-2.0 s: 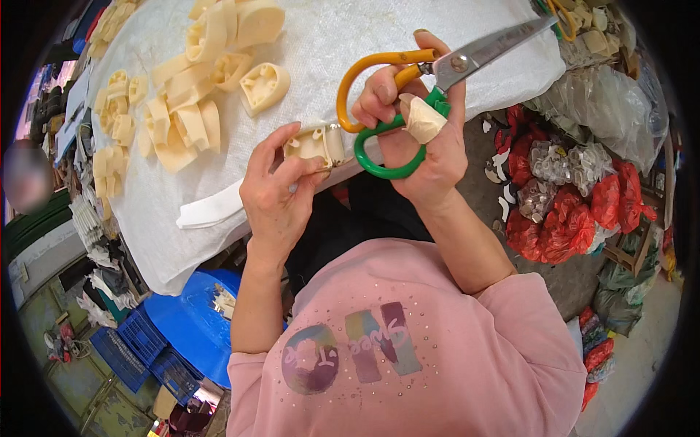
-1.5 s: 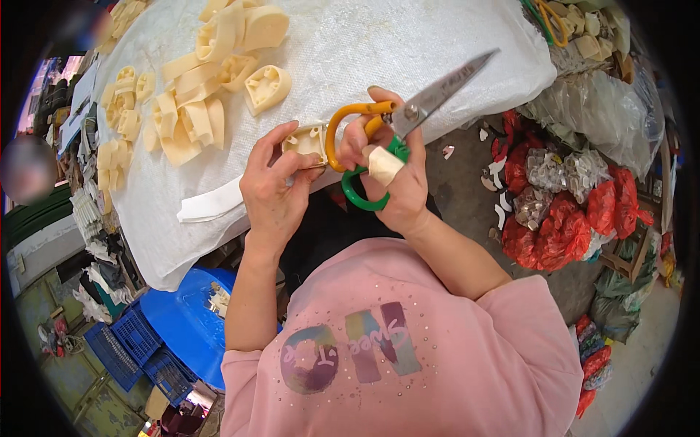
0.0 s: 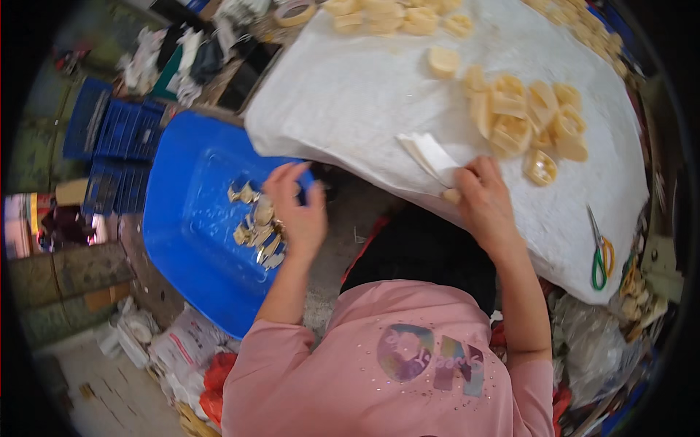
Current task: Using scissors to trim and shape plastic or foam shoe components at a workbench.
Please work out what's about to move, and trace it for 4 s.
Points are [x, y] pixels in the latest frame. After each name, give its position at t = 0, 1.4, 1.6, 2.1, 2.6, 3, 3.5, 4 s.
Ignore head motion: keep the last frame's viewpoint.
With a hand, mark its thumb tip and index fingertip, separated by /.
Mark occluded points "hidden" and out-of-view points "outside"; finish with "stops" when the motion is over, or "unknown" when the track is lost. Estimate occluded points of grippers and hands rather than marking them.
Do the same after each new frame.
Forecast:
white-backed gold cover strip: [436, 156] [436, 163] [439, 157] [481, 183] [478, 185] [496, 191] [504, 198] [513, 212]
cream plastic heel block: [539, 167] [539, 167] [539, 167] [539, 167] [548, 198] [537, 236] [524, 239] [528, 244]
left hand: [315, 187]/[304, 169] [457, 207]/[467, 191] [465, 202]/[479, 175] [468, 178]/[484, 165] [467, 180]/[485, 177] [485, 187]/[506, 182] [498, 202]/[520, 196] [507, 216]/[521, 200]
right hand: [455, 194]/[462, 183] [565, 183]/[564, 169] [572, 200]/[579, 191] [540, 189]/[548, 159] [545, 212]/[562, 190] [534, 243]/[565, 230] [526, 237]/[549, 233] [526, 237]/[554, 235]

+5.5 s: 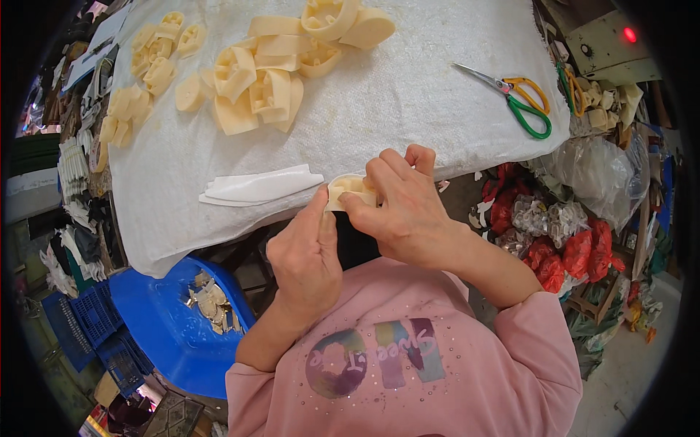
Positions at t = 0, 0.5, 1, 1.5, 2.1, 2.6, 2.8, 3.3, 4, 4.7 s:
white-backed gold cover strip: [341, 178] [331, 188] [331, 188] [331, 193] [339, 199] [341, 195] [341, 200] [356, 244] [319, 199] [371, 192]
cream plastic heel block: [353, 192] [349, 205] [345, 205] [344, 200] [350, 205] [359, 211] [360, 217] [369, 226] [339, 198] [360, 216]
left hand: [326, 215]/[323, 190] [319, 210]/[357, 183] [334, 209]/[356, 191] [320, 208]/[316, 203] [329, 212]/[328, 210] [339, 219]/[334, 200] [344, 219]/[338, 200] [356, 207]/[343, 212] [334, 216]/[324, 214] [355, 241]/[354, 247]
right hand: [372, 212]/[346, 207] [362, 231]/[343, 221] [368, 216]/[350, 206] [367, 210]/[350, 198] [379, 213]/[358, 201] [382, 217]/[359, 200] [386, 221]/[360, 205] [395, 225]/[366, 215] [375, 237]/[358, 213] [414, 199]/[390, 189]

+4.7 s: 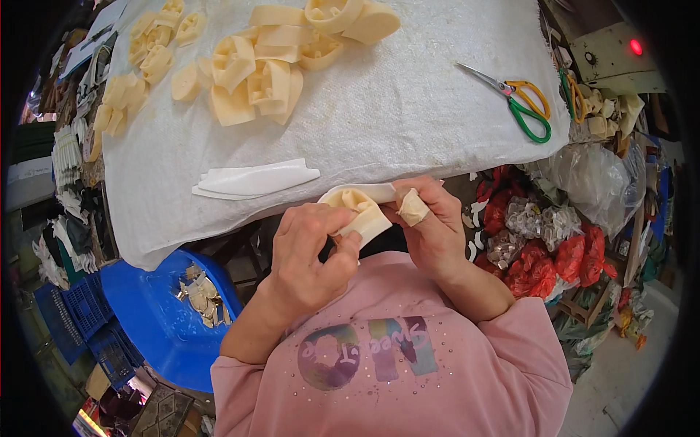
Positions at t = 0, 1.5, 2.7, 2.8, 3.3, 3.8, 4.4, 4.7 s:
white-backed gold cover strip: [366, 190] [357, 181] [372, 175] [370, 178] [362, 177] [367, 186] [378, 197] [356, 185]
cream plastic heel block: [355, 214] [360, 201] [354, 194] [351, 192] [351, 205] [359, 213] [361, 209] [366, 204]
left hand: [349, 240]/[349, 246] [355, 216]/[345, 219] [350, 205]/[339, 210] [347, 203]/[336, 208] [347, 204]/[328, 202] [354, 211]/[339, 205] [354, 206]/[342, 196] [361, 215]/[356, 217]
right hand: [410, 199]/[387, 188] [363, 202]/[342, 151] [378, 176]/[377, 171] [378, 183]/[378, 177] [374, 190]/[362, 174] [376, 196]/[370, 186] [406, 152]/[382, 142] [379, 210]/[353, 153]

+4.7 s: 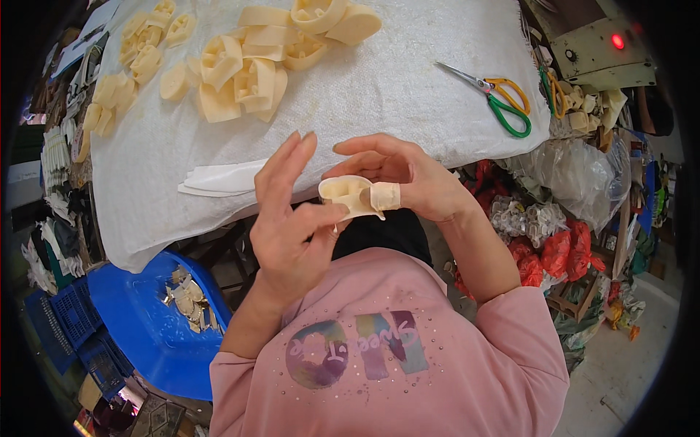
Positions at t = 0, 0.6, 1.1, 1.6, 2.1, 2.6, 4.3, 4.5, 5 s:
white-backed gold cover strip: [339, 178] [332, 166] [328, 177] [328, 180] [325, 182] [313, 178] [302, 172] [310, 165] [313, 181]
cream plastic heel block: [349, 197] [335, 198] [329, 207] [330, 210] [337, 214] [324, 205] [320, 198] [326, 194] [324, 208]
left hand: [344, 208]/[339, 209] [316, 190]/[341, 150] [306, 181]/[328, 152] [251, 182]/[317, 139] [298, 181]/[313, 146] [279, 185]/[297, 150] [315, 206]/[306, 155] [311, 193]/[312, 151] [297, 195]/[310, 158]
right hand: [361, 201]/[335, 148] [345, 220]/[361, 130] [340, 228]/[344, 151] [356, 163]/[332, 145] [322, 188]/[311, 183] [328, 194]/[307, 152] [339, 191]/[315, 158] [349, 181]/[324, 157] [340, 196]/[317, 174]

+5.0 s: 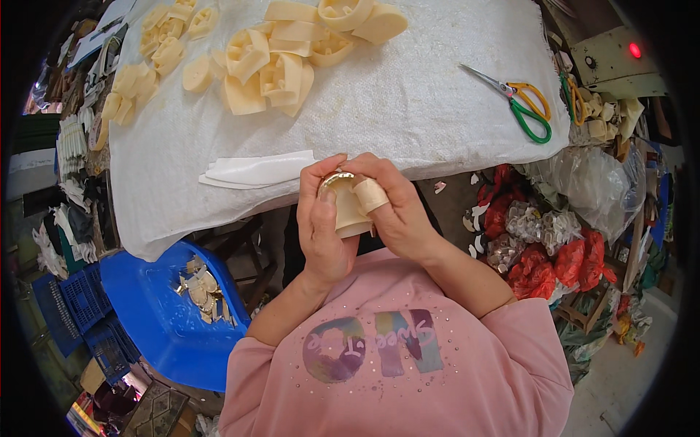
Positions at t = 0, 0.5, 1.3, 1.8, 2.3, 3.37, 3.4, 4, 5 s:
white-backed gold cover strip: [337, 177] [344, 182] [361, 160] [356, 171] [361, 158] [364, 148] [365, 149] [363, 158] [351, 134]
cream plastic heel block: [347, 204] [354, 208] [350, 189] [359, 200] [362, 191] [348, 178] [349, 179] [341, 168] [353, 168]
left hand: [320, 190]/[334, 154] [312, 179]/[338, 141] [366, 212]/[335, 156] [361, 213]/[355, 164] [369, 196]/[356, 163] [361, 185]/[327, 144] [360, 184]/[332, 145] [363, 189]/[299, 128] [331, 173]/[336, 164]
right hand: [363, 193]/[341, 170] [359, 162]/[341, 169] [373, 165]/[368, 158] [362, 181]/[366, 176] [375, 157]/[359, 155] [376, 170]/[354, 138] [377, 173]/[354, 140] [372, 184]/[364, 129] [387, 145]/[358, 126]

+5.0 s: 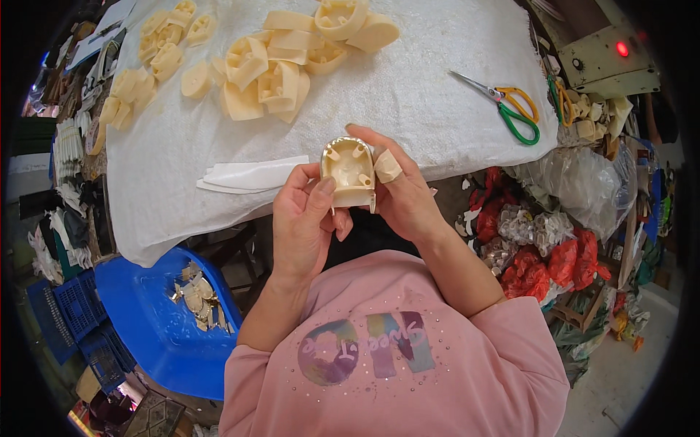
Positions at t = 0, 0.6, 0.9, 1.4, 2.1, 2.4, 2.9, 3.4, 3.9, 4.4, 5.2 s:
white-backed gold cover strip: [346, 140] [347, 150] [340, 160] [199, 242] hidden hidden hidden hidden hidden hidden hidden
cream plastic heel block: [348, 173] [354, 178] [347, 186] [195, 241] hidden hidden hidden hidden hidden hidden hidden
white-backed gold cover strip: [257, 175] [257, 175] [257, 175] [257, 175] [241, 178] [240, 177] [236, 173] [295, 124] [281, 163] [281, 173] [291, 168]
cream plastic heel block: [375, 33] [375, 33] [375, 33] [375, 33] [375, 33] [375, 33] [375, 33] [375, 33] [375, 33] [373, 45] [428, 93]
left hand: [327, 177]/[331, 169] [333, 208]/[315, 192] [337, 203]/[332, 198] [189, 251]/[182, 247] [200, 237]/[193, 225] [241, 201]/[240, 193] [242, 200]/[240, 193] [245, 199]/[240, 185] [250, 167]/[281, 140] [254, 176]/[284, 153] [272, 176]/[289, 151]
right hand: [380, 149]/[352, 132] [376, 149]/[345, 156] [367, 153]/[338, 165] [299, 193]/[290, 176] [283, 184]/[282, 181] [282, 181]/[279, 176] [278, 186]/[275, 179] [338, 146]/[347, 139] [388, 54]/[388, 19] [400, 59]/[367, 32] [436, 108]/[445, 72]

